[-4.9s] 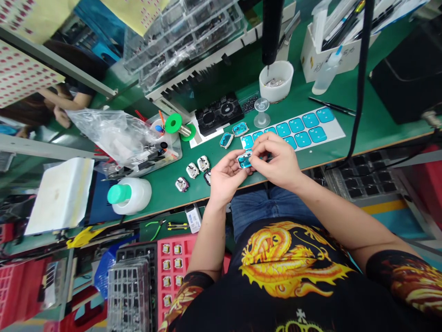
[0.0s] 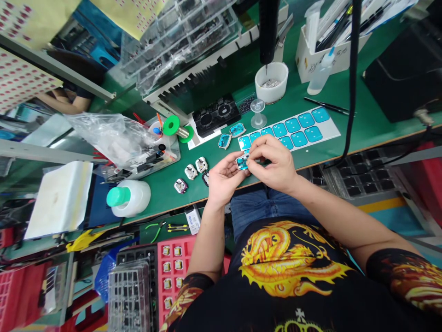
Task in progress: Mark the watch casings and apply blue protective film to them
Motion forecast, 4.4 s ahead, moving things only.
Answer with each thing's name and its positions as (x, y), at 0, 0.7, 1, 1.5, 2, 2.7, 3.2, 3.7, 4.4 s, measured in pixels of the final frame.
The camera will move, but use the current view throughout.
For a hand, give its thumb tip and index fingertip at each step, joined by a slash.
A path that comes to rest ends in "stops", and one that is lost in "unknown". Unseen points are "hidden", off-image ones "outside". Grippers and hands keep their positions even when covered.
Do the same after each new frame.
right hand: (250, 159)/(250, 164) (250, 159)/(249, 164) (250, 158)/(249, 163) (251, 156)/(250, 161) (250, 156)/(248, 158) (246, 156)/(246, 158) (244, 163)/(242, 153) (247, 156)/(242, 154) (297, 111)/(292, 106)

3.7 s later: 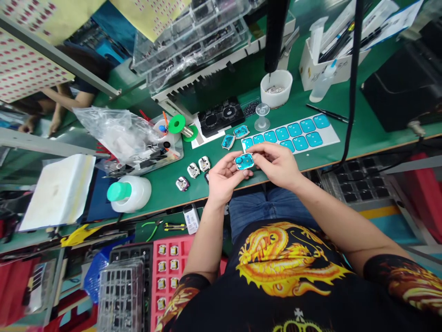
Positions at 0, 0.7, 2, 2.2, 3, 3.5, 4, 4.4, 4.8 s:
black tweezers: (329, 113) (326, 120) (284, 168) (284, 172) (279, 159) (280, 163) stops
right hand: (250, 157)/(245, 155) (299, 117)/(295, 112) (271, 169)/(266, 169) (269, 171)/(265, 171) (265, 156)/(267, 158) (266, 158)/(266, 159) stops

